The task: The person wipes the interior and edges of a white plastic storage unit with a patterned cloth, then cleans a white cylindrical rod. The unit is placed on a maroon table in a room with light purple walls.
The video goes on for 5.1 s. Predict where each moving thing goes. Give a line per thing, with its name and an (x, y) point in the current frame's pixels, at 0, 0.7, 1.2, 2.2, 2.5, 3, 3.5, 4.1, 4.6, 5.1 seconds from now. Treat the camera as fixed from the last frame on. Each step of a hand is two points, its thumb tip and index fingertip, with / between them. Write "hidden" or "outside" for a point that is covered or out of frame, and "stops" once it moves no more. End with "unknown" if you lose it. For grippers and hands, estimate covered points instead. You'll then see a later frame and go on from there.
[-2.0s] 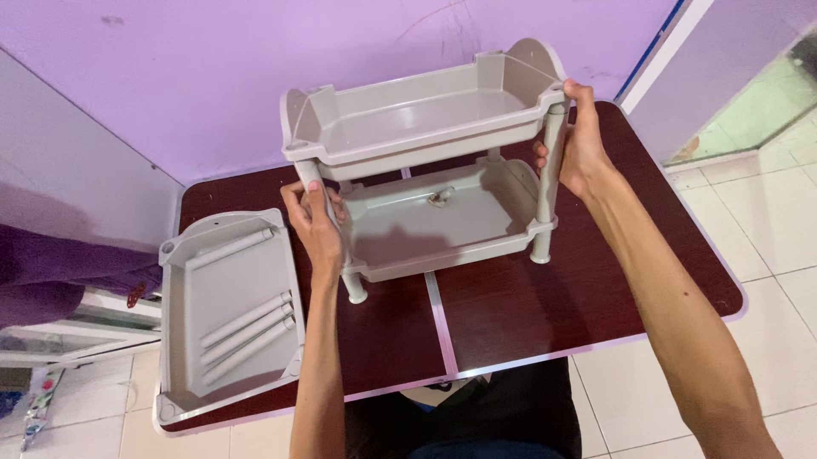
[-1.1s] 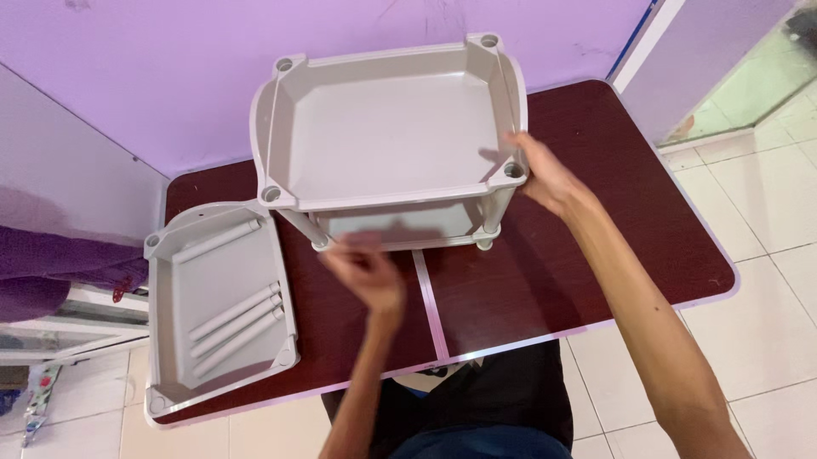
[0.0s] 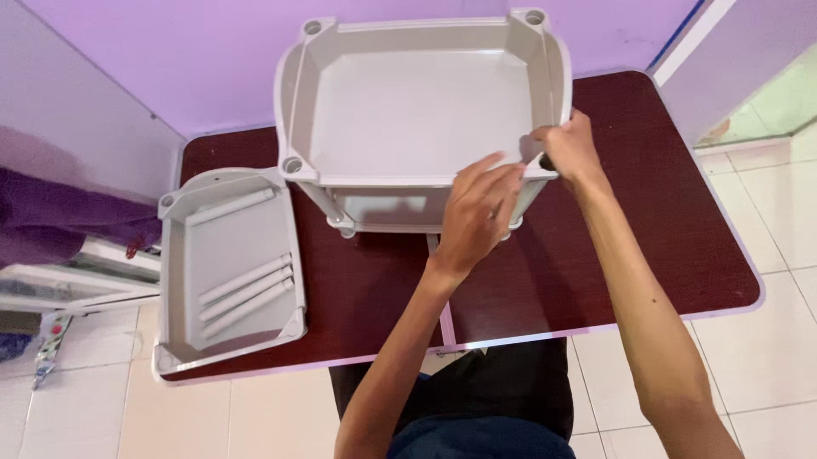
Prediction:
white two-tier plastic storage rack: (424, 125) (478, 113) (517, 124) (433, 123) (413, 125) (410, 125) (440, 146) (434, 141) (440, 145) (446, 145)
left hand: (513, 194)/(515, 175) (500, 185)/(463, 174) (480, 156)/(467, 149) (464, 235)/(455, 228) (489, 224)/(473, 206) (464, 237)/(465, 221) (369, 225)/(393, 227) (334, 215)/(349, 193) (315, 180)/(313, 152) (314, 160)/(311, 130)
right hand: (539, 137)/(538, 122) (559, 172)/(598, 138) (556, 181)/(608, 174) (519, 187)/(504, 185) (485, 172)/(522, 118) (486, 173)/(491, 139) (448, 197)/(454, 175) (597, 172)/(610, 157) (588, 148)/(566, 172) (594, 110)/(568, 148)

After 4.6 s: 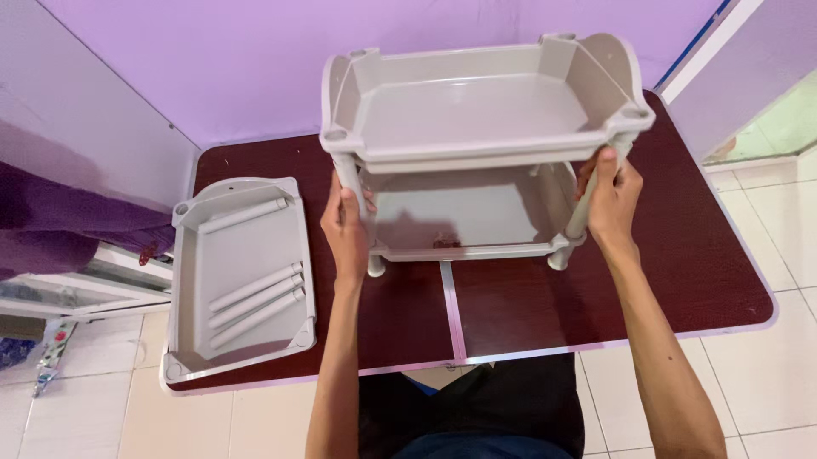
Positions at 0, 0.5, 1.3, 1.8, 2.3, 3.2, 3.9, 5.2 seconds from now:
white two-tier plastic storage rack: (479, 150) (485, 151) (453, 160) (476, 153) (476, 151) (462, 144) (471, 145) (452, 161)
left hand: (349, 188)/(344, 162) (351, 168)/(345, 140) (346, 227)/(350, 202) (343, 214)/(351, 187) (357, 158)/(375, 167) (347, 189)/(378, 195) (362, 204)/(390, 224) (306, 205)/(348, 214)
right hand: (611, 154)/(586, 179) (615, 120)/(588, 156) (555, 209)/(588, 212) (387, 171)/(385, 176) (381, 166)/(380, 168) (376, 165)/(367, 170) (378, 173)/(367, 171) (512, 189)/(506, 184)

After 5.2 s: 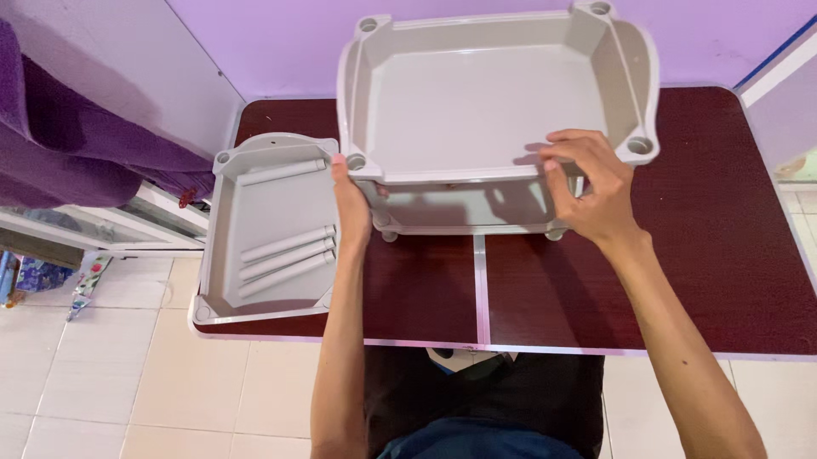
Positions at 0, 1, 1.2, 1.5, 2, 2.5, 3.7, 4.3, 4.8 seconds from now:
white two-tier plastic storage rack: (492, 125) (483, 110) (473, 113) (464, 106) (469, 106) (494, 117) (490, 93) (489, 107) (483, 105)
left hand: (334, 157)/(376, 172) (542, 178)/(554, 159) (529, 167)/(544, 141) (539, 124)/(558, 68) (540, 132)/(569, 76) (557, 169)/(582, 150) (627, 157)/(626, 149) (609, 182)/(613, 142) (594, 167)/(622, 151)
right hand: (552, 164)/(547, 157) (633, 165)/(566, 184) (616, 152)/(558, 178) (628, 84)/(564, 131) (649, 80)/(570, 128) (677, 140)/(586, 154) (618, 116)/(613, 97) (606, 118)/(602, 126) (620, 132)/(618, 131)

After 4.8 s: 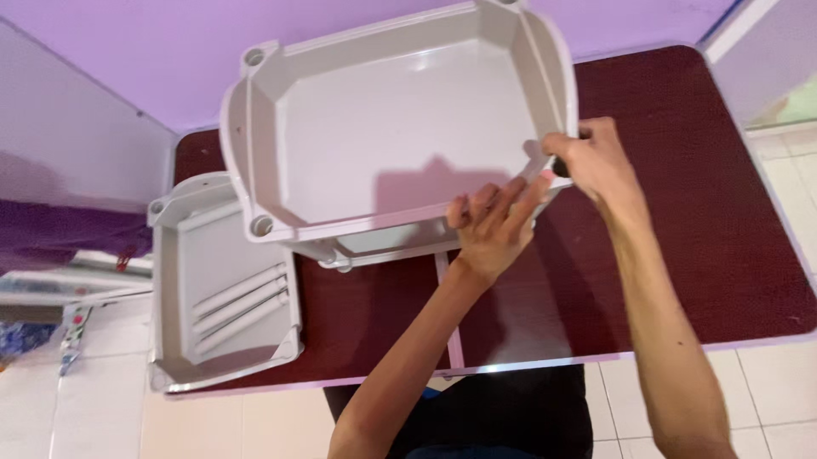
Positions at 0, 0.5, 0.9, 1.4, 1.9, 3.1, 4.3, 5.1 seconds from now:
white two-tier plastic storage rack: (398, 140) (411, 147) (426, 140) (422, 139) (424, 132) (427, 144) (417, 135) (425, 146)
small patterned cloth: (358, 207) (358, 207) (358, 207) (358, 207) (375, 199) (405, 196) (336, 122) (348, 136)
left hand: (524, 191)/(543, 177) (336, 250)/(308, 247) (327, 246)/(340, 239) (315, 220)/(329, 232) (316, 210)/(327, 216) (293, 237)/(308, 226) (267, 128)/(247, 89) (277, 128)/(259, 91)
right hand: (545, 151)/(548, 146) (585, 118)/(589, 108) (431, 244)/(428, 230) (420, 234)/(424, 235) (393, 217)/(388, 200) (472, 152)/(465, 144) (385, 168)/(396, 121) (407, 141)/(413, 139)

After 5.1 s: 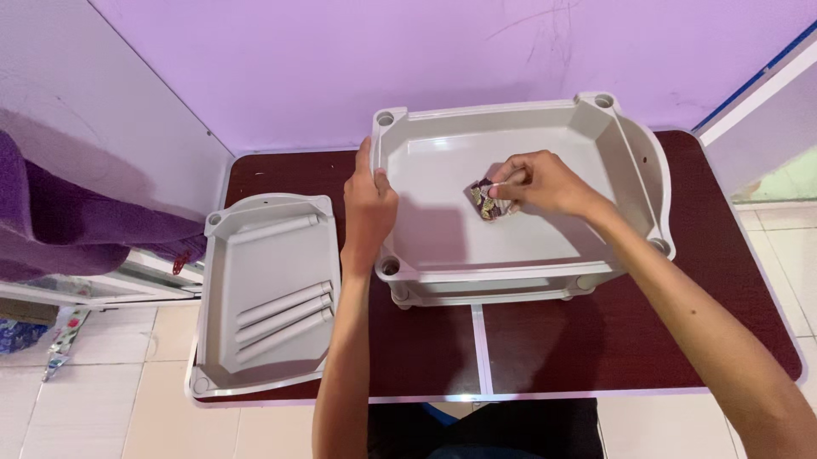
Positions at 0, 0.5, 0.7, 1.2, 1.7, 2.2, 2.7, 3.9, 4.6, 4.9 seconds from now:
small patterned cloth: (490, 198) (489, 189) (507, 184) (510, 149) (417, 166) (410, 171) (410, 178) (410, 211) (431, 209) (409, 205)
left hand: (380, 171)/(369, 136) (382, 170)/(370, 137) (380, 168)/(370, 135) (382, 160)/(376, 138) (368, 160)/(373, 143) (369, 159)/(371, 140) (370, 160)/(369, 139) (374, 162)/(361, 138) (379, 154)/(366, 126) (381, 153)/(372, 126)
right hand: (492, 193)/(494, 192) (506, 181)/(499, 175) (528, 192)/(515, 169) (458, 178)/(485, 130) (403, 198)/(400, 156) (403, 208)/(388, 172) (399, 217)/(385, 181) (423, 243)/(399, 217) (437, 224)/(419, 201) (431, 230)/(404, 218)

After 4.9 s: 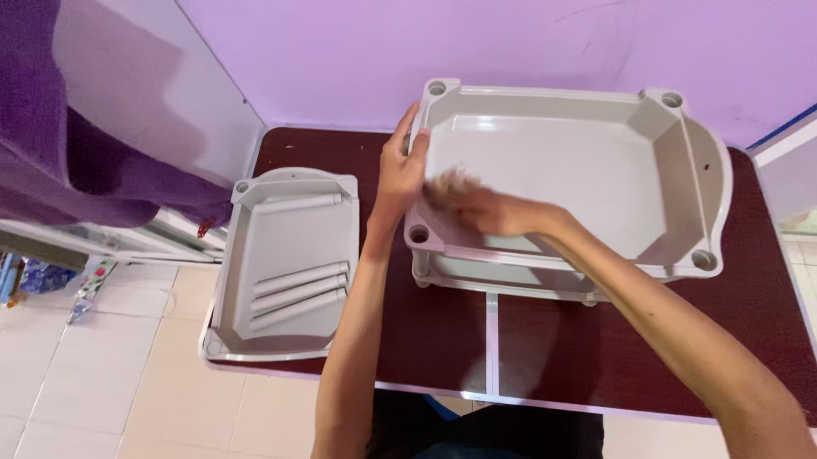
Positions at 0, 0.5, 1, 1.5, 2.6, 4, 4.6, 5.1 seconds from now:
small patterned cloth: (447, 189) (474, 224) (458, 223) (447, 202) (518, 200) (540, 138) (530, 152) (455, 134)
right hand: (464, 217)/(438, 202) (507, 230)/(474, 234) (458, 236)/(451, 229) (446, 220)/(434, 217) (514, 210)/(501, 205) (511, 169)/(524, 130) (514, 181)/(516, 143) (452, 165)/(441, 139)

